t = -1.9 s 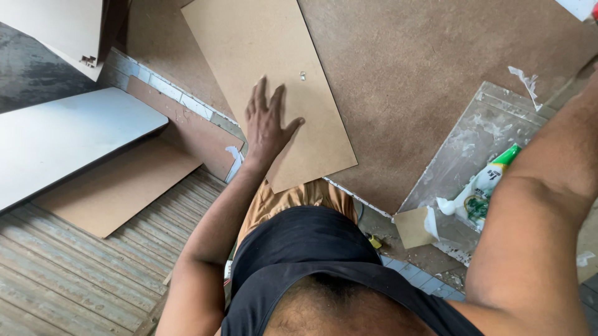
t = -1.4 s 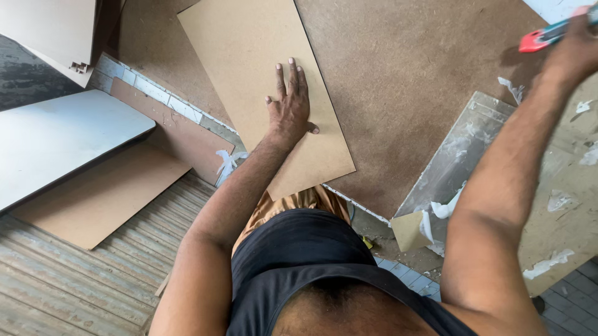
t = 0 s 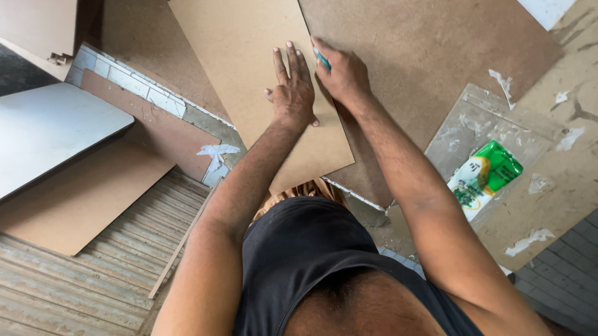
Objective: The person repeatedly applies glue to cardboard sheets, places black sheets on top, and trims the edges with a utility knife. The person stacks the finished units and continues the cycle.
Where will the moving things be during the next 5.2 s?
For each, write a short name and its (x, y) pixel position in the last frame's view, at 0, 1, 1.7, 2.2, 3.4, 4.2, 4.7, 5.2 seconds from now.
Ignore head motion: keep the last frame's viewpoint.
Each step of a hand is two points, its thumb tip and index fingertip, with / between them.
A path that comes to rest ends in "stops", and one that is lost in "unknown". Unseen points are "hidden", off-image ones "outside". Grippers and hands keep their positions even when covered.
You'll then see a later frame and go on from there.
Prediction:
cardboard sheet with black backing: (262, 79) (302, 146) (289, 88) (357, 152) (394, 148) (363, 131) (461, 282) hidden
teal and red utility knife: (321, 59) (410, 162) (587, 295) (385, 275) (429, 123) (421, 167) (416, 192) (416, 192)
left hand: (313, 124)/(297, 51) (262, 170)/(256, 145) (236, 189)/(233, 172) (319, 170)/(321, 165) (381, 164)/(428, 113) (331, 106)/(353, 43) (404, 160)/(410, 139) outside
right hand: (321, 63)/(317, 37) (420, 182)/(413, 163) outside (385, 291)/(388, 291) (439, 140)/(459, 121) (433, 185)/(477, 179) (422, 175)/(431, 161) outside

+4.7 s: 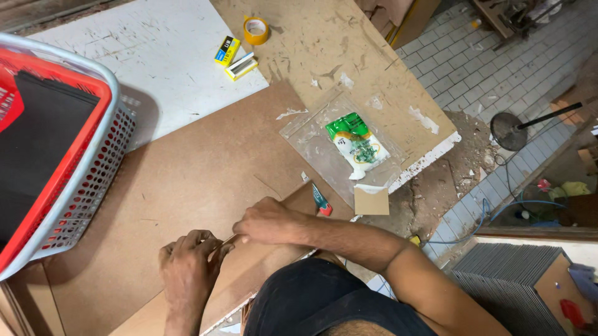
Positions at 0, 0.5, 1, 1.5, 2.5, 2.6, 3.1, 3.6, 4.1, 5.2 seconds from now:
cardboard sheet with black backing: (235, 271) (160, 253) (135, 44) (151, 49) (157, 52) (157, 52) (157, 52) (157, 52) (157, 52) hidden
teal and red utility knife: (320, 200) (320, 200) (320, 200) (320, 200) (320, 200) (320, 200) (320, 200) (313, 207) (410, 151) (424, 138)
nested red and pale blue plastic baskets: (56, 154) (10, 239) outside (12, 171) (13, 198) (7, 197) outside outside stops
yellow and black blade box: (227, 50) (227, 50) (227, 50) (238, 61) (251, 73) (256, 72) (294, 57) (294, 57) (294, 57) hidden
yellow, blue and white blade box: (242, 66) (242, 66) (242, 66) (242, 66) (242, 66) (264, 62) (305, 74) (305, 74) (305, 74) hidden
small cardboard glue spreader: (371, 200) (371, 200) (371, 200) (371, 200) (371, 200) (371, 200) (371, 200) (371, 200) (371, 200) (428, 195)
left hand: (229, 246)/(216, 242) (110, 216)/(43, 207) (13, 222)/(21, 213) (8, 229)/outside (54, 212)/(32, 209) (50, 212)/(30, 209) (64, 200)/outside (162, 249)/(114, 230) (199, 283)/(181, 264) (271, 295)/(260, 284)
right hand: (250, 233)/(244, 225) (342, 172)/(340, 167) (282, 39)/(265, 38) (224, 76)/(218, 53) (253, 83)/(251, 71) (261, 83)/(259, 70) (284, 85)/(293, 64) (316, 223)/(314, 204) (406, 164)/(417, 157) (421, 206)/(418, 201)

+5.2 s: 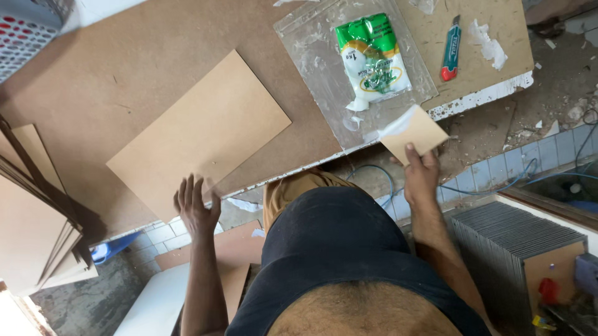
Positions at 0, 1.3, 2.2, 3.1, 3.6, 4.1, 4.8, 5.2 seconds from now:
plain brown cardboard sheet: (199, 135) (233, 160) (219, 158) (194, 148) (190, 151) (188, 148) (225, 161) (233, 162)
small cardboard glue spreader: (413, 134) (241, 192) (224, 217) (225, 236) (194, 236) (213, 233) (306, 162) (253, 220)
left hand: (212, 193)/(200, 179) (172, 205)/(158, 184) (174, 190)/(158, 167) (179, 191)/(165, 161) (179, 192)/(164, 161) (181, 194)/(166, 165) (152, 201)/(146, 181) (155, 206)/(141, 176)
right hand: (407, 146)/(406, 139) (242, 210)/(237, 201) (214, 233)/(214, 226) (221, 246)/(222, 234) (200, 239)/(196, 235) (219, 239)/(218, 233) (300, 178)/(305, 169) (259, 228)/(253, 220)

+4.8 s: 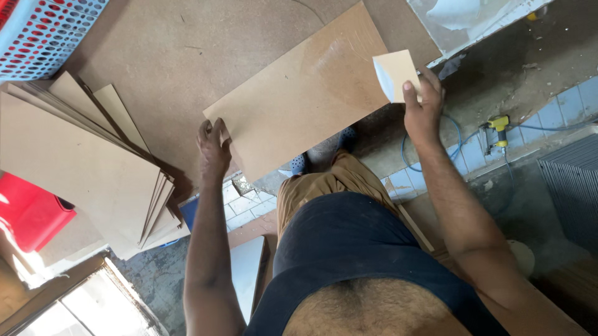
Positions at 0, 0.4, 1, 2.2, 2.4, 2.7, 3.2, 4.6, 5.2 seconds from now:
plain brown cardboard sheet: (299, 91) (310, 91) (310, 85) (316, 89) (314, 90) (287, 95) (289, 80) (312, 100) (299, 89)
small cardboard glue spreader: (397, 77) (336, 152) (239, 176) (242, 189) (295, 161) (336, 122) (291, 168) (387, 107) (344, 127)
left hand: (229, 142)/(221, 120) (234, 146)/(216, 115) (234, 137)/(212, 104) (237, 136)/(218, 104) (233, 135)/(214, 108) (251, 147)/(247, 153) (262, 131)/(252, 104) (255, 154)/(209, 129) (262, 167)/(233, 152)
right hand: (403, 87)/(407, 77) (353, 155)/(346, 146) (259, 178)/(255, 169) (265, 181)/(264, 177) (301, 169)/(299, 163) (342, 132)/(341, 124) (306, 170)/(298, 161) (395, 112)/(394, 106) (355, 138)/(346, 127)

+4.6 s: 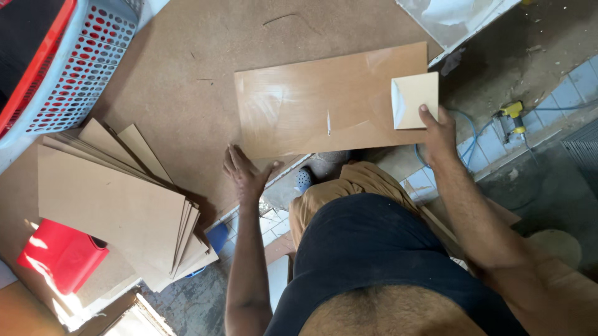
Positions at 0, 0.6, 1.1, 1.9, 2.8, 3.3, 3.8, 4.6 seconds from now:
plain brown cardboard sheet: (332, 101) (318, 91) (330, 86) (319, 90) (290, 118) stops
small cardboard glue spreader: (415, 101) (372, 125) (342, 152) (423, 69) (440, 48) stops
flexible black sheet: hidden hidden hidden hidden hidden outside outside (287, 135)
left hand: (281, 161)/(233, 140) (288, 172)/(259, 161) (297, 167)/(268, 152) (292, 164)/(261, 153) (173, 181)/(154, 181) outside outside (280, 129)/(269, 94)
right hand: (422, 105)/(420, 99) (383, 135)/(373, 125) (361, 151)/(355, 142) (437, 74)/(436, 67) (455, 77)/(435, 93) (411, 101)/(414, 109) (373, 109)/(386, 106) (343, 159)/(343, 146)

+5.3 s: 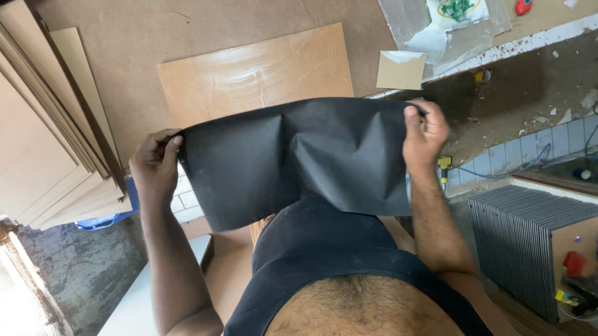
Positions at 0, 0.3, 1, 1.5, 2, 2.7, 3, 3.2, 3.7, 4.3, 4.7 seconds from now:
flexible black sheet: (294, 159) (280, 175) (277, 160) (290, 168) (331, 150) (272, 142) (265, 118) (263, 109) (262, 100) (267, 100) (261, 99)
left hand: (178, 139)/(177, 134) (187, 163)/(186, 159) (186, 166)/(186, 161) (213, 176)/(213, 172) (259, 164)/(260, 156) (175, 144)/(176, 138) (169, 102)/(169, 103) (162, 88)/(163, 89) (160, 81)/(161, 82) (161, 84)/(162, 87) (156, 81)/(158, 83)
right hand: (408, 108)/(410, 104) (357, 117)/(358, 116) (355, 120)/(353, 117) (364, 123)/(363, 121) (406, 107)/(403, 108) (359, 94)/(358, 94) (347, 57)/(351, 59) (345, 44)/(348, 45) (342, 35)/(347, 37) stops

